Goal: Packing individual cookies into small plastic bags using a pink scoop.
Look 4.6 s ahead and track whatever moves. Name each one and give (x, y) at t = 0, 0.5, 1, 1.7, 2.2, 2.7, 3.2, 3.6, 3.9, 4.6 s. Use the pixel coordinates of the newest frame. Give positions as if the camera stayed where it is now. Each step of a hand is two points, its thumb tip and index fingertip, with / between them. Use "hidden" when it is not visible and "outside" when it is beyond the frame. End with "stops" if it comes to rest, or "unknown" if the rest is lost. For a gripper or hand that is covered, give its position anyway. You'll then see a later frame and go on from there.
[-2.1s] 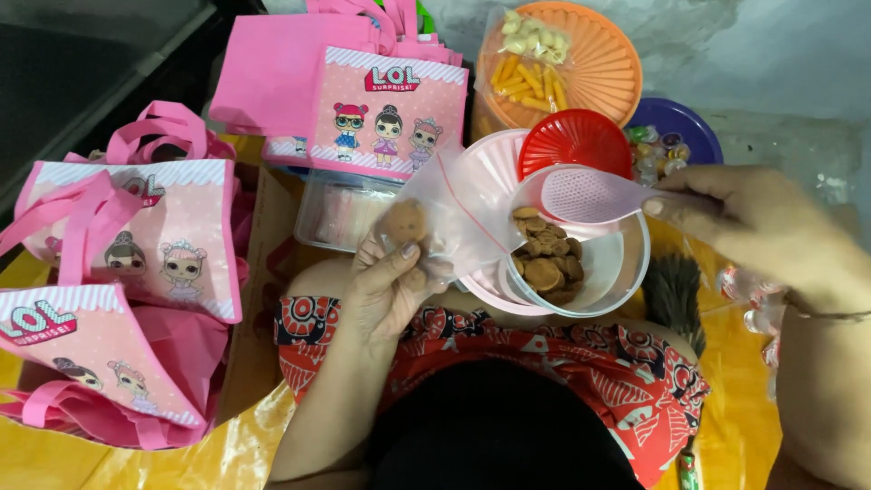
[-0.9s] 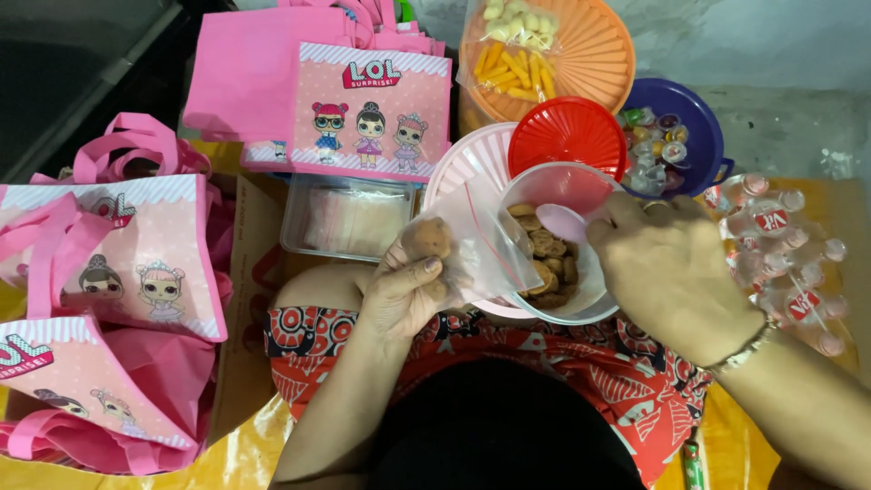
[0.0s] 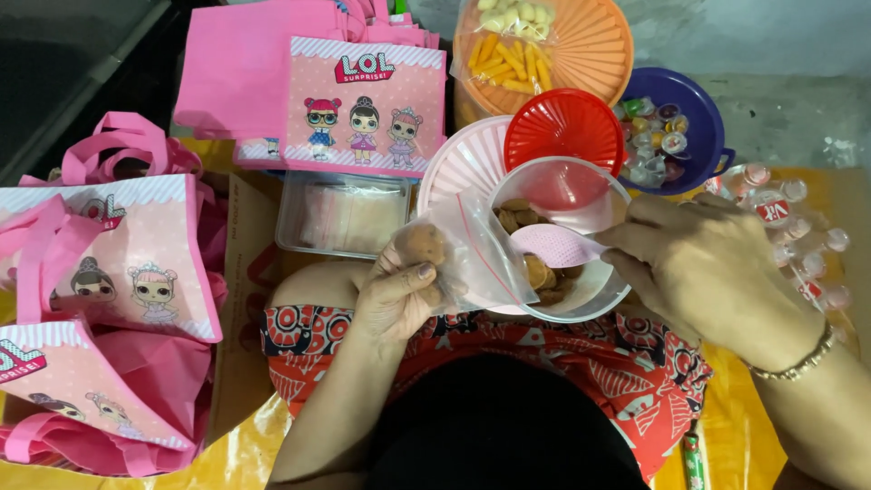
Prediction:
pink perforated scoop: (572, 248) (571, 241) (578, 257) (586, 257) (619, 223) (665, 234) (679, 223) (650, 245) (624, 263) (655, 248)
clear zip bag of cookies: (460, 259) (458, 257) (457, 260) (461, 267) (471, 274) (493, 284) (496, 289) (504, 290) (512, 288) (487, 295)
round brown cookie: (533, 272) (531, 274) (537, 281) (545, 283) (571, 241) (598, 260) (608, 247) (587, 273) (570, 289) (597, 271)
left hand: (433, 272)/(436, 259) (431, 271)/(431, 262) (431, 272)/(436, 261) (430, 281)/(435, 265) (436, 286)/(448, 260) (458, 309)/(460, 280) (458, 310)/(459, 279) (464, 308)/(462, 267) (478, 307)/(481, 262) (458, 302)/(463, 277)
right hand: (610, 251)/(604, 244) (607, 241)/(600, 227) (606, 251)/(595, 241) (618, 259)/(602, 240) (676, 233)/(663, 200) (726, 237)/(717, 204) (747, 231)/(736, 190) (704, 247)/(691, 206) (679, 264)/(664, 225) (713, 245)/(703, 214)

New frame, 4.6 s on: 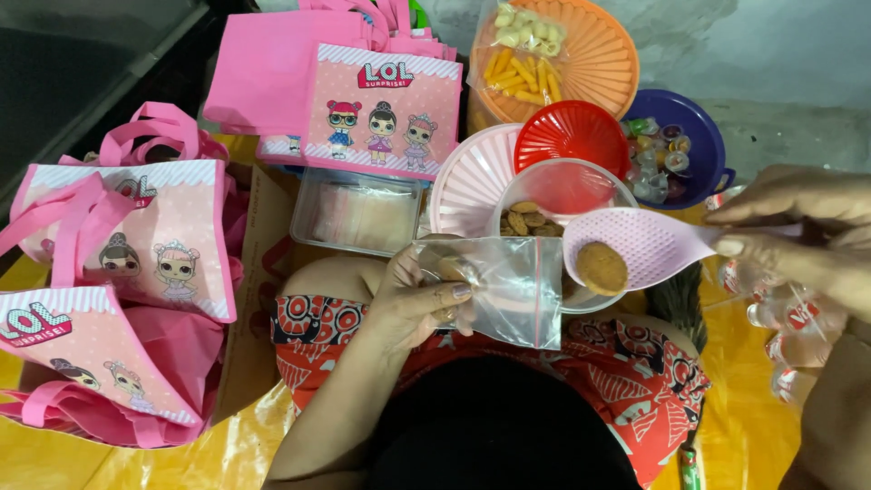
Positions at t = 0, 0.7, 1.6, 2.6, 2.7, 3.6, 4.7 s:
pink perforated scoop: (656, 248) (644, 280) (639, 286) (605, 286) (602, 301) (591, 284) (574, 275)
clear zip bag of cookies: (495, 287) (487, 279) (492, 287) (491, 301) (488, 301) (501, 290) (470, 293)
round brown cookie: (600, 268) (586, 301) (585, 309) (553, 308) (557, 317) (549, 287) (536, 279)
left hand: (468, 293)/(473, 269) (460, 290)/(462, 235) (483, 305)/(470, 268) (493, 314)/(490, 278) (493, 306)/(486, 271) (481, 295)/(493, 250) (444, 301)/(459, 273)
right hand: (710, 246)/(701, 217) (695, 280)/(685, 244) (693, 288)/(683, 250) (648, 289)/(640, 260) (648, 298)/(634, 268) (635, 288)/(622, 263) (619, 270)/(604, 249)

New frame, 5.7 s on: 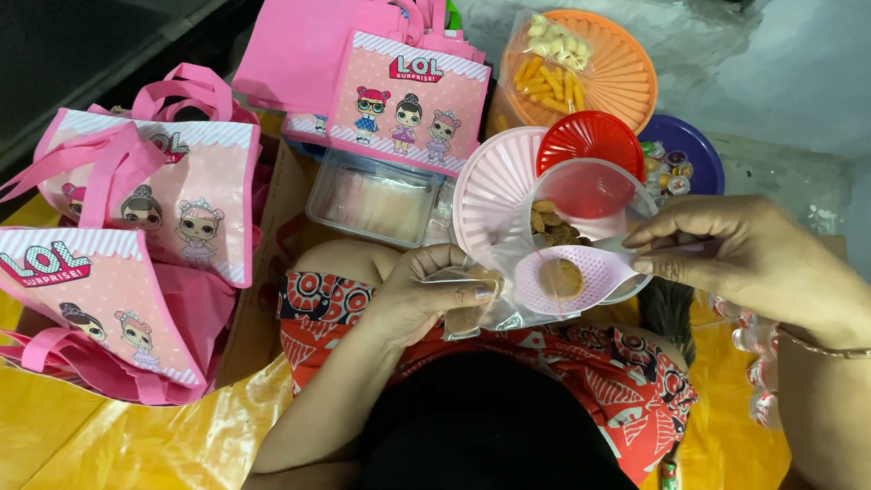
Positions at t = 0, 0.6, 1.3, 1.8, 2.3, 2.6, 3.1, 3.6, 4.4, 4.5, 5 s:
pink perforated scoop: (596, 274) (594, 275) (594, 284) (594, 283) (596, 278) (599, 275) (590, 274) (587, 265) (745, 208) (695, 220) (708, 201)
clear zip bag of cookies: (498, 289) (511, 296) (513, 290) (506, 282) (508, 277) (509, 279) (512, 273) (518, 267) (453, 235) (453, 233) (478, 242)
round brown cookie: (559, 278) (556, 278) (554, 288) (558, 287) (559, 280) (564, 278) (553, 278) (516, 279) (447, 260) (445, 254) (468, 266)
left hand: (484, 297)/(480, 277) (492, 315)/(498, 272) (479, 302)/(497, 271) (478, 283)/(485, 259) (487, 297)/(493, 265) (491, 300)/(488, 286) (495, 275)/(503, 249) (484, 267)/(490, 239) (427, 245)/(430, 217) (421, 239)/(422, 218) (445, 246)/(454, 224)
right hand: (644, 271)/(622, 246) (640, 271)/(627, 250) (636, 282)/(619, 254) (640, 282)/(624, 255) (643, 277)/(628, 251) (649, 276)/(633, 250) (633, 272)/(615, 244) (633, 254)/(629, 242) (783, 257)/(769, 256) (729, 273)/(724, 281) (694, 249)/(704, 249)

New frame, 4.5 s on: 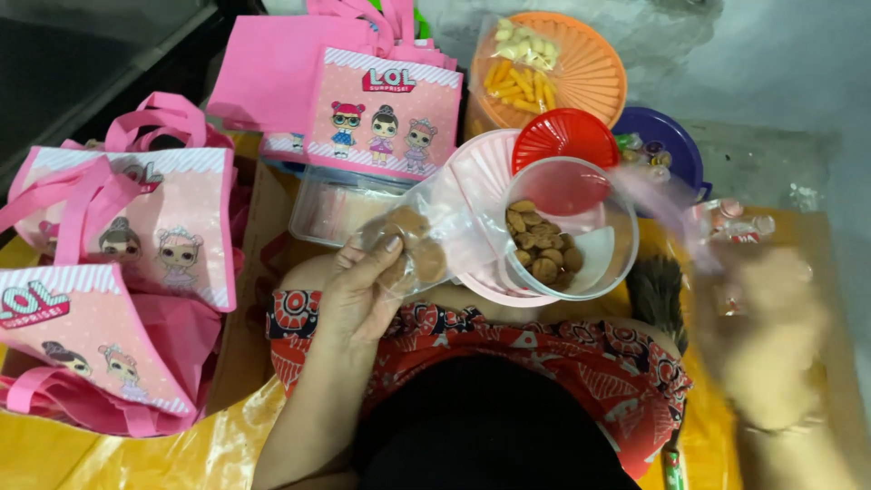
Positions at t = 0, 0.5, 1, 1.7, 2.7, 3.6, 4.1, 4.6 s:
pink perforated scoop: (670, 207) (683, 187) (592, 130) (567, 270) (557, 294) (865, 196) (711, 252) (675, 245)
clear zip bag of cookies: (433, 238) (459, 245) (467, 245) (431, 239) (414, 249) (412, 249) (440, 258) (465, 269)
red ribbed lid: (565, 157) (565, 157) (565, 147) (622, 190) (597, 208) (754, 252) (646, 253) (631, 251)
clear round cookie tub: (566, 230) (566, 230) (566, 230) (566, 230) (566, 230) (685, 257) (629, 274) (614, 275)
round brown cookie: (426, 260) (451, 270) (461, 271) hidden hidden hidden hidden hidden
left hand: (401, 246)/(400, 226) (427, 251)/(434, 229) (438, 251)/(432, 239) (406, 253)/(409, 223) (385, 251)/(388, 243) (384, 259)/(397, 236) (419, 260)/(428, 240) (441, 268)/(449, 253)
right hand: (707, 256)/(703, 265) (674, 235)/(684, 235) (585, 160)/(592, 175) (603, 273)/(611, 252) (577, 286)/(591, 259) (812, 250)/(801, 272) (684, 266)/(685, 281) (669, 274)/(684, 268)

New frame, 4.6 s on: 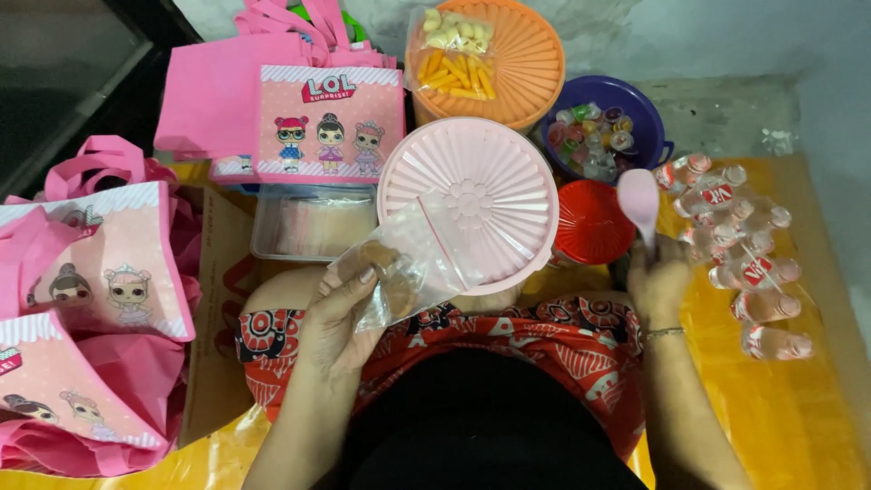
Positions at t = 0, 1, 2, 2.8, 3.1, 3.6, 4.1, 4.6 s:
pink perforated scoop: (642, 212) (588, 223) stops
clear zip bag of cookies: (401, 269) (521, 310) (565, 378) (570, 386) (578, 398) (567, 397) (554, 395) (552, 384)
left hand: (376, 272)/(383, 256) (492, 318)/(488, 298) (534, 403)/(526, 372) (570, 425)/(566, 409) (572, 429)/(563, 419) (557, 410)/(547, 406) (547, 404)/(540, 399) (543, 400)/(538, 393)
right hand: (640, 242)/(654, 235) (603, 295)/(564, 267) (593, 365)/(601, 369) (608, 354)/(611, 355) (655, 409)/(609, 330) (579, 371)/(584, 376) (552, 371)/(555, 364) (578, 409)/(541, 337)

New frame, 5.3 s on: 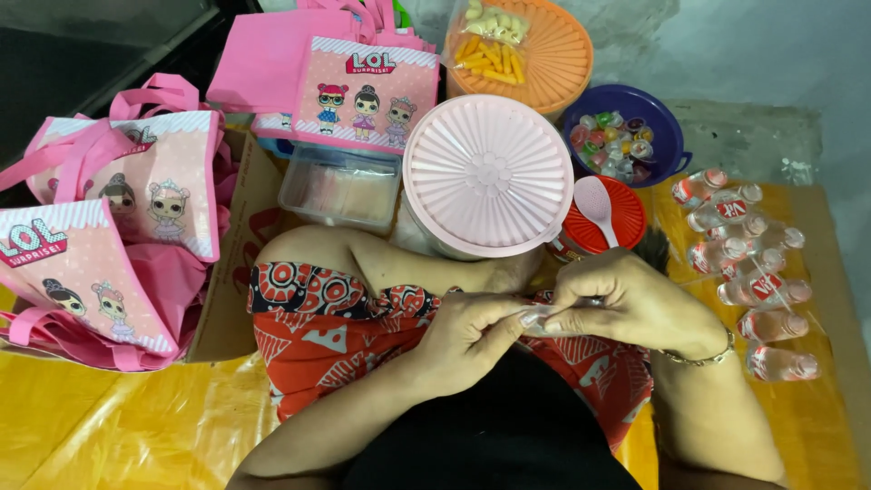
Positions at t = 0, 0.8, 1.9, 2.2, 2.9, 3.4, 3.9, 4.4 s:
clear zip bag of cookies: (536, 320) (520, 310) (519, 310) (509, 276) (557, 35) (528, 58) (535, 55) (535, 55)
left hand: (530, 312)/(540, 321) (503, 277)/(519, 270) (506, 271)/(521, 265) (483, 232)/(495, 223) (424, 224)/(440, 219) (384, 208)/(396, 208) (375, 201)/(382, 202) (433, 254)/(422, 242)
right hand: (544, 323)/(557, 331) (556, 279)/(550, 278) (552, 261)/(552, 277) (531, 265)/(526, 262) (582, 26)/(584, 28) (536, 28)/(533, 43) (579, 75)/(575, 69) (626, 212)/(618, 221)

